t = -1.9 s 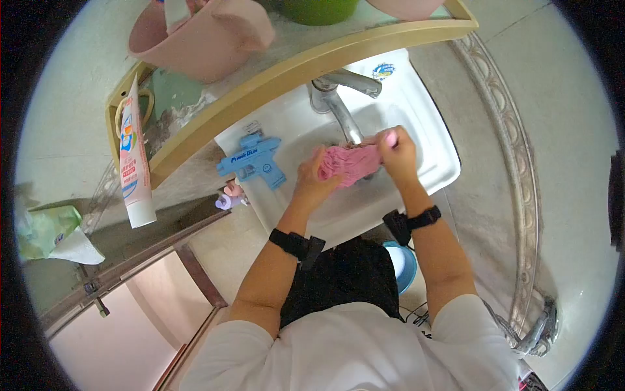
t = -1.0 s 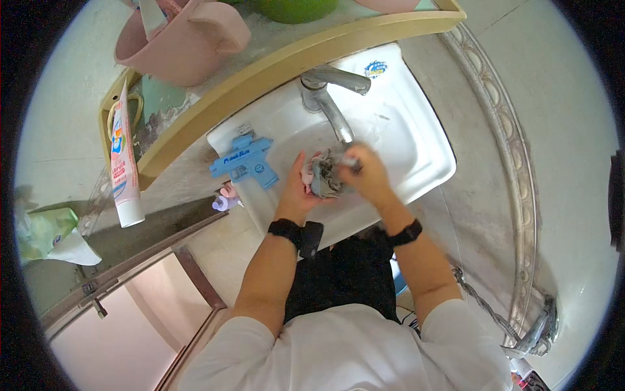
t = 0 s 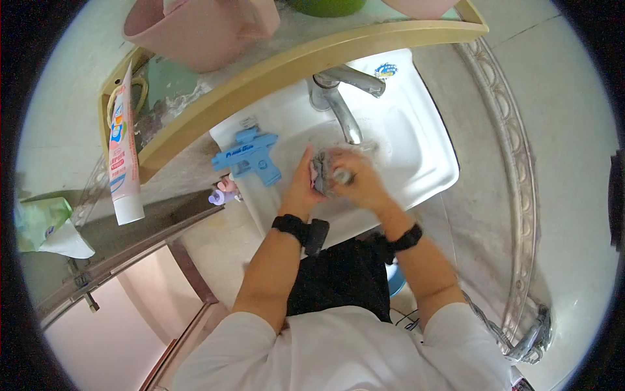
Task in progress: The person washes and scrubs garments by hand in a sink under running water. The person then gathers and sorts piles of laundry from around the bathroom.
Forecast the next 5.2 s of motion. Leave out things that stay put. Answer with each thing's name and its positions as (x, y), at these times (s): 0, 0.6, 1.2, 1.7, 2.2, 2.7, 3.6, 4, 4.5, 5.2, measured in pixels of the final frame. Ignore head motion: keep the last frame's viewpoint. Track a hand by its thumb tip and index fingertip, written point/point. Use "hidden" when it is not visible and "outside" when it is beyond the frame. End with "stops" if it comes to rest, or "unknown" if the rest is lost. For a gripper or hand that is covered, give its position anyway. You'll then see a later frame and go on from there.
gray striped garment: (330, 173) (351, 177) (351, 184) (337, 191) (338, 165) (344, 166) (340, 168) (340, 174) (355, 180) (351, 182)
bright pink garment: (312, 176) hidden hidden hidden hidden hidden hidden (374, 152) stops
pale pink garment: (312, 167) hidden hidden hidden hidden hidden hidden (328, 176) stops
left hand: (312, 145)/(331, 149) (335, 168)/(338, 165) (337, 158)/(348, 162) (324, 160)/(333, 158) (321, 174)/(313, 151) (337, 176)/(331, 174) (321, 173)/(313, 164) (319, 144)/(342, 146) (347, 174)/(344, 158) (344, 169)/(347, 164)
right hand: (334, 177)/(334, 162) (364, 142)/(368, 134) (351, 144)/(358, 142) (322, 163)/(333, 157) (364, 161)/(359, 148) (370, 163)/(362, 153) (369, 149)/(373, 135) (322, 199)/(323, 196) (361, 152)/(360, 152) (365, 149)/(359, 156)

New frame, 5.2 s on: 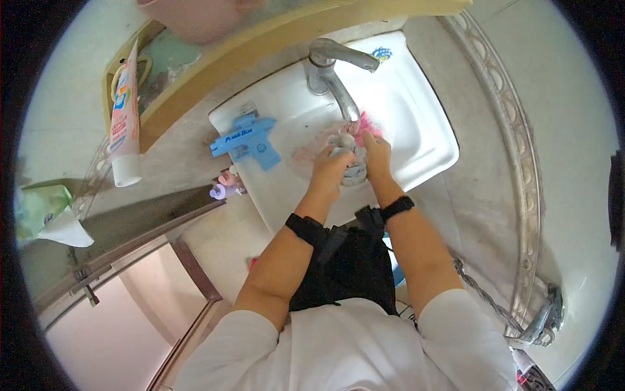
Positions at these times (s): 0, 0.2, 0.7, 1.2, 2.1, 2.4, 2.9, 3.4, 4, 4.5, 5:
gray striped garment: (351, 162) (346, 160) (349, 167) (333, 159) (352, 166) (344, 160) (341, 166) (342, 171) (303, 236) (205, 302) (213, 283)
left hand: (343, 148)/(346, 144) (337, 151)/(339, 142) (335, 146)/(337, 148) (325, 155)/(335, 154) (354, 160)/(341, 141) (324, 157)/(318, 145) (325, 167)/(315, 142) (302, 161)/(292, 145) (307, 244)/(307, 220) (192, 305)/(188, 303) (200, 281)/(208, 272)
right hand: (363, 129)/(358, 137) (356, 132)/(347, 131) (351, 128)/(350, 137) (334, 180)/(338, 176) (368, 160)/(366, 149) (392, 144)/(398, 147) (402, 139)/(394, 137) (403, 142)/(403, 138) (306, 242)/(307, 208) (202, 290)/(203, 280) (208, 284)/(210, 273)

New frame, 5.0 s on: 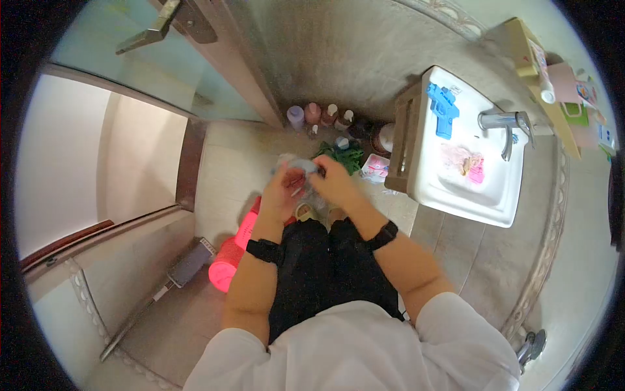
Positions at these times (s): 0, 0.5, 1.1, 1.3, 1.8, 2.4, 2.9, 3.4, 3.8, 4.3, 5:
gray striped garment: (305, 178) (309, 149) (323, 144) (325, 146) (315, 140) (342, 126) (435, 196) (496, 191) (480, 195) (474, 185) (471, 184)
left hand: (291, 163)/(303, 163) (311, 163)/(308, 156) (321, 150)/(325, 146) (322, 151)/(324, 146) (305, 134)/(316, 134) (315, 127)/(327, 121) (449, 161)/(456, 167) (506, 168)/(505, 178) (495, 176)/(492, 181) (485, 164)/(481, 166) (479, 162)/(476, 168)
right hand: (306, 173)/(311, 165) (351, 130)/(345, 134) (371, 125)/(367, 127) (370, 126)/(368, 126) (365, 123)/(360, 126) (310, 146)/(321, 120) (464, 155)/(438, 146) (502, 185)/(510, 179) (485, 163)/(482, 163) (488, 162)/(482, 168) (484, 157)/(480, 162)

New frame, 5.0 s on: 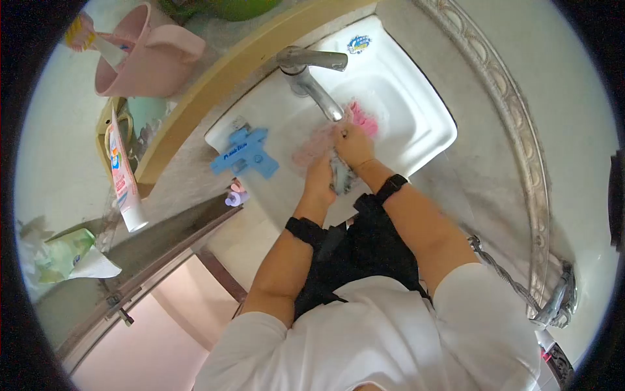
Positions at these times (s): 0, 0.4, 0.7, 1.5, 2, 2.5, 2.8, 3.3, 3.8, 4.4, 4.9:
gray striped garment: (341, 173) (329, 163) (347, 169) (340, 159) (335, 155) (347, 154) (315, 168) (337, 153) (345, 162) (334, 163) (319, 164)
left hand: (326, 146)/(337, 144) (320, 140)/(328, 135) (334, 144)/(343, 143) (323, 143)/(336, 136) (317, 135)/(332, 131) (343, 149)/(344, 146) (322, 139)/(337, 131) (323, 134)/(332, 130) (338, 145)/(346, 138) (322, 137)/(330, 137) (319, 142)/(326, 139)
right hand: (326, 133)/(336, 134) (316, 161)/(320, 152) (338, 123)/(343, 129) (346, 122)/(340, 134) (344, 155)/(344, 133) (345, 128)/(345, 112) (311, 161)/(309, 143) (336, 134)/(332, 130) (340, 127)/(342, 120) (329, 130)/(331, 133) (304, 159)/(309, 155)

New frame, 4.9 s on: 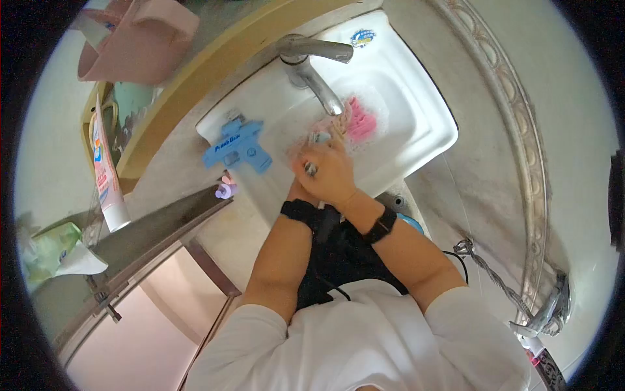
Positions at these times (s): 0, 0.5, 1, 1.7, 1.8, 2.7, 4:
gray striped garment: (314, 159) (333, 153) (332, 164) (322, 168) (332, 179) (352, 166) (326, 171)
left hand: (315, 136)/(322, 134) (299, 138)/(310, 139) (319, 134)/(338, 133) (332, 147)/(332, 138) (321, 142)/(330, 139) (318, 169)/(315, 167) (334, 156)/(337, 149)
right hand: (300, 155)/(304, 150) (365, 124)/(360, 136) (318, 151)/(320, 149) (303, 164)/(310, 163) (316, 141)/(321, 142) (376, 135)/(371, 138) (317, 152)/(319, 148)

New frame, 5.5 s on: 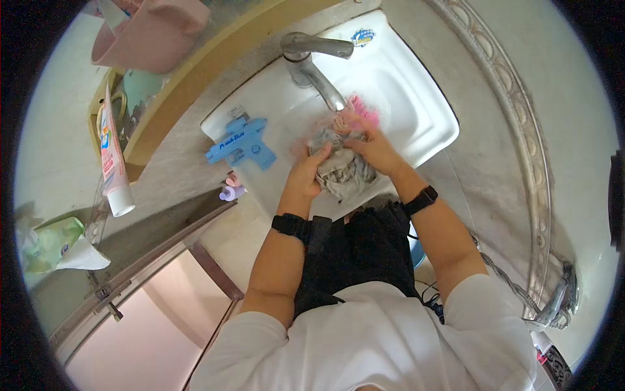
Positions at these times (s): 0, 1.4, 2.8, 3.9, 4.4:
gray striped garment: (343, 168) (362, 147) (342, 162) (339, 146) (339, 149)
left hand: (319, 134)/(329, 134) (332, 156)/(329, 135) (323, 140)/(331, 143) (320, 145)/(307, 127) (328, 136)/(323, 136)
right hand: (342, 134)/(339, 120) (378, 123)/(379, 115) (342, 111)/(349, 119) (343, 129)/(346, 110) (360, 131)/(351, 121)

